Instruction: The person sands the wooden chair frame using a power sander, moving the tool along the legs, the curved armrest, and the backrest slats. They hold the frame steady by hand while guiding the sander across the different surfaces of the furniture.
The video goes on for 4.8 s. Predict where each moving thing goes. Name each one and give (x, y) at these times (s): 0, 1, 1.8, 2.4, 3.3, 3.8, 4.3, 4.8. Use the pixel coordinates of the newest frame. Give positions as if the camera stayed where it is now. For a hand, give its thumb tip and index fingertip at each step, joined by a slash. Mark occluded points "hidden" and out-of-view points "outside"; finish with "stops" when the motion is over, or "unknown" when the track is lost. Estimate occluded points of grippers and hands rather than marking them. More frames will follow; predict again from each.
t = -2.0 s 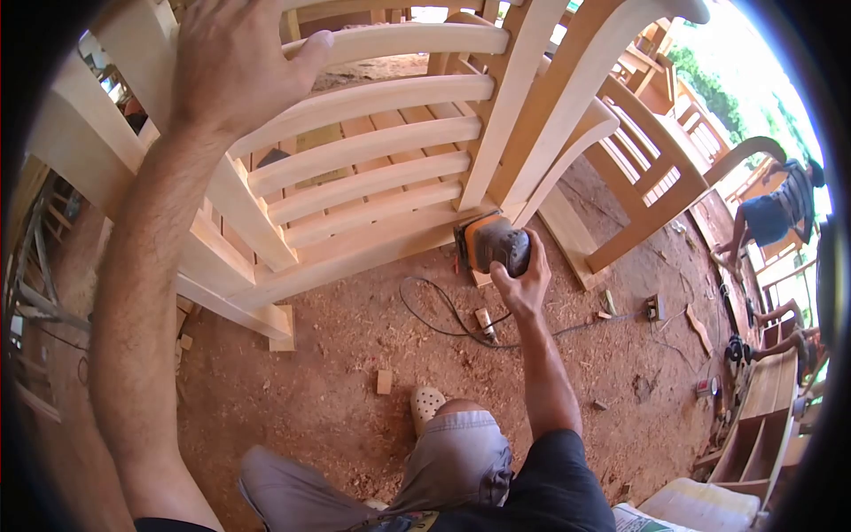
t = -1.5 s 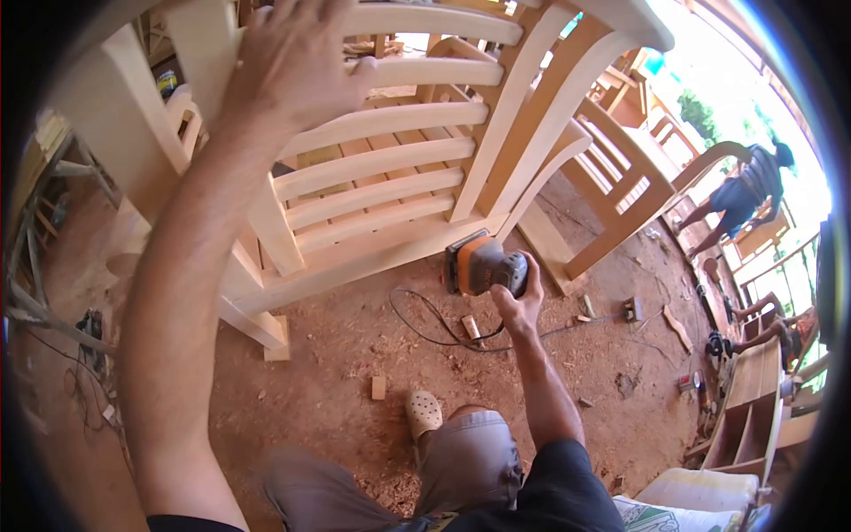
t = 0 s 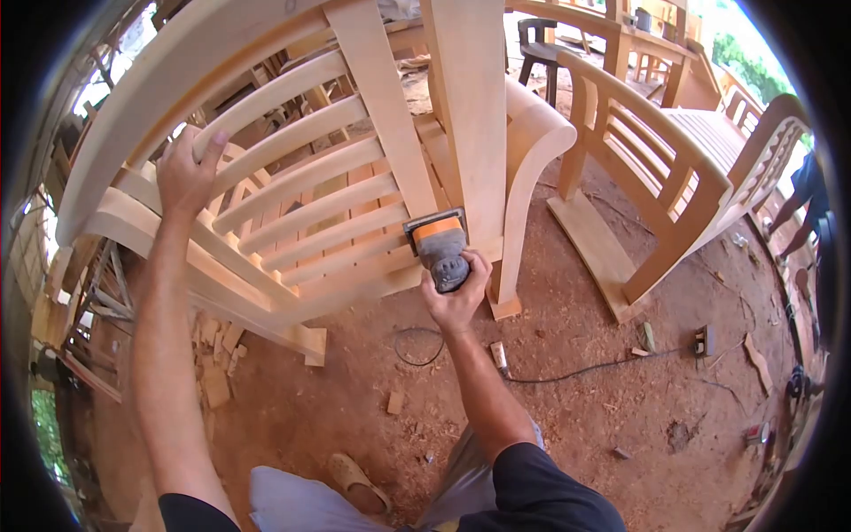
orange and gray power sander: (441, 249) (387, 123) (349, 40) (352, 35) (361, 30) (385, 85) (383, 126) (379, 101)
left hand: (223, 131)/(204, 145) (206, 144)/(201, 138) stops
right hand: (429, 274)/(466, 252) (376, 155)/(432, 112) (335, 77)/(409, 15) (335, 70)/(412, 10) (340, 64)/(418, 3) (369, 111)/(438, 67) (368, 156)/(430, 113) (364, 131)/(431, 82)

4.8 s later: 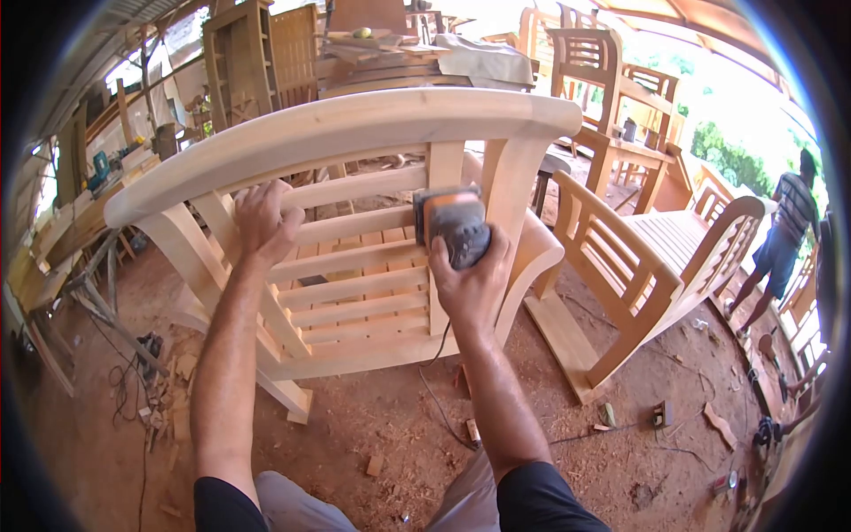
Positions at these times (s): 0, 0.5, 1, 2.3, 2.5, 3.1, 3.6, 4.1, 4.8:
orange and gray power sander: (455, 225) (455, 255) (448, 293) (444, 302) (449, 259) (457, 181) (452, 230) (442, 323) (447, 332)
right hand: (439, 243)/(490, 221) (442, 272)/(486, 254) (435, 309)/(473, 294) (432, 317)/(469, 300) (434, 276)/(479, 257) (436, 199)/(496, 175) (438, 247)/(486, 225) (433, 340)/(464, 326) (440, 348)/(467, 335)

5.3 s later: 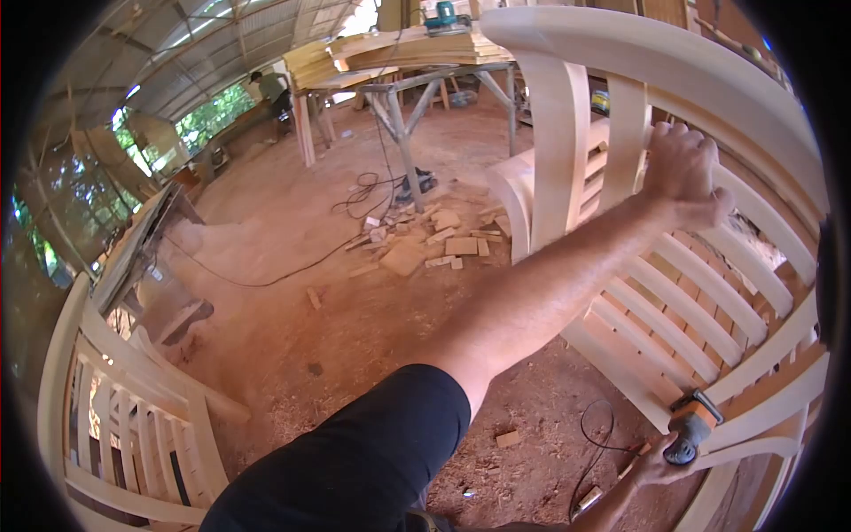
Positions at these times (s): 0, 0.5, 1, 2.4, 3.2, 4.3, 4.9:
orange and gray power sander: (690, 426) (690, 426) (692, 425) hidden hidden (698, 436) (753, 410)

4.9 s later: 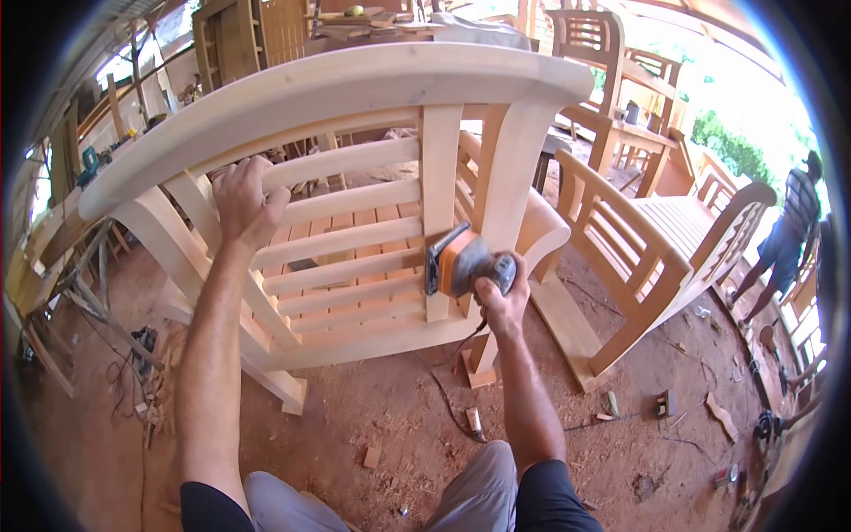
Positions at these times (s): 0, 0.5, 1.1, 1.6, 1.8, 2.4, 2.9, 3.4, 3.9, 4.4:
orange and gray power sander: (467, 263) (481, 174) (375, 357) (323, 347) (306, 342) (300, 356) (281, 353) (278, 350) (276, 351) (246, 316)
left hand: (278, 189)/(269, 173) (277, 188)/(270, 171) (279, 195)/(269, 169) (272, 202)/(266, 160) (264, 203)/(268, 161) (261, 387)/(274, 379) (275, 365)/(290, 365) (272, 361)/(286, 360) (269, 362)/(284, 366) (233, 329)/(258, 336)
right hand: (480, 280)/(496, 258) (510, 188)/(531, 164) (391, 369)/(409, 341) (326, 366)/(354, 340) (307, 357)/(335, 337) (292, 378)/(324, 361) (273, 378)/(294, 361) (272, 376)/(291, 357) (266, 381)/(285, 357) (235, 349)/(255, 318)

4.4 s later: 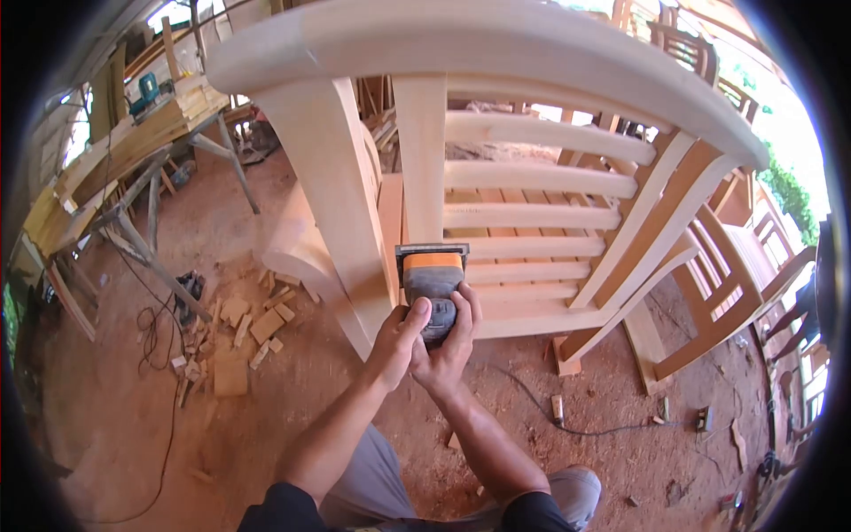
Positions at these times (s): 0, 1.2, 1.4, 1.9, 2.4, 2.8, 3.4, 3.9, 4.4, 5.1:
orange and gray power sander: (433, 286) (416, 134) (417, 171) (414, 169) (413, 169) (409, 141) (409, 131) (409, 193) (413, 178) (421, 215)
left hand: (422, 302)/(431, 311) (394, 141)/(438, 170) (396, 177)/(441, 208) (394, 178)/(436, 207) (387, 179)/(438, 207) (381, 156)/(435, 189) (386, 139)/(447, 165) (386, 208)/(433, 230) (396, 195)/(442, 224) (406, 231)/(443, 249)
right hand: (410, 326)/(459, 292) (378, 189)/(470, 116) (386, 218)/(463, 156) (382, 217)/(461, 152) (379, 217)/(458, 156) (370, 194)/(457, 125) (369, 186)/(466, 112) (377, 240)/(448, 182) (385, 224)/(459, 162) (395, 257)/(460, 207)

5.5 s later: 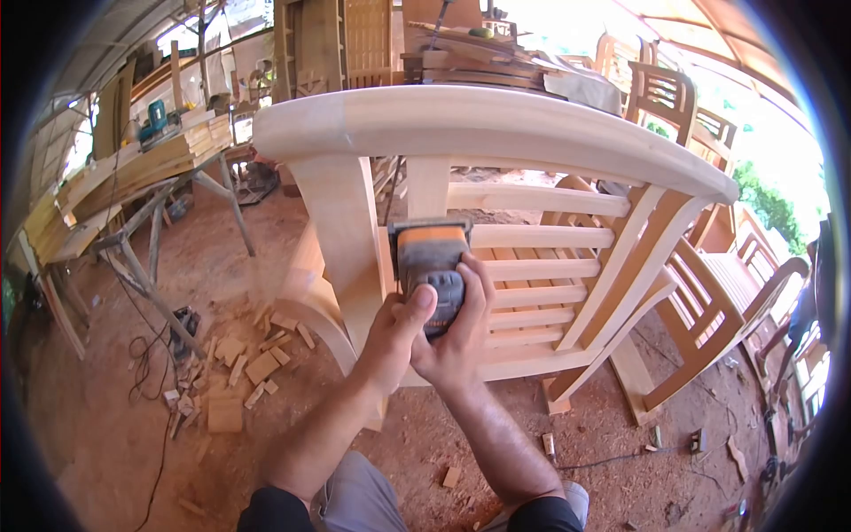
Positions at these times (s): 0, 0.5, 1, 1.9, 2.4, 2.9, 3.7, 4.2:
orange and gray power sander: (432, 271) (431, 264) (432, 270) (435, 247) (432, 217) (425, 226) (429, 253) (432, 262)
left hand: (424, 287)/(450, 304) (422, 277)/(450, 294) (424, 283)/(450, 300) (418, 263)/(447, 280) (414, 233)/(445, 249) (400, 242)/(435, 258) (417, 271)/(443, 286) (423, 278)/(445, 287)
right hand: (408, 305)/(467, 261) (407, 300)/(467, 254) (408, 306)/(466, 261) (408, 286)/(473, 235) (395, 259)/(474, 205) (392, 263)/(464, 212) (403, 288)/(464, 240) (410, 295)/(468, 251)

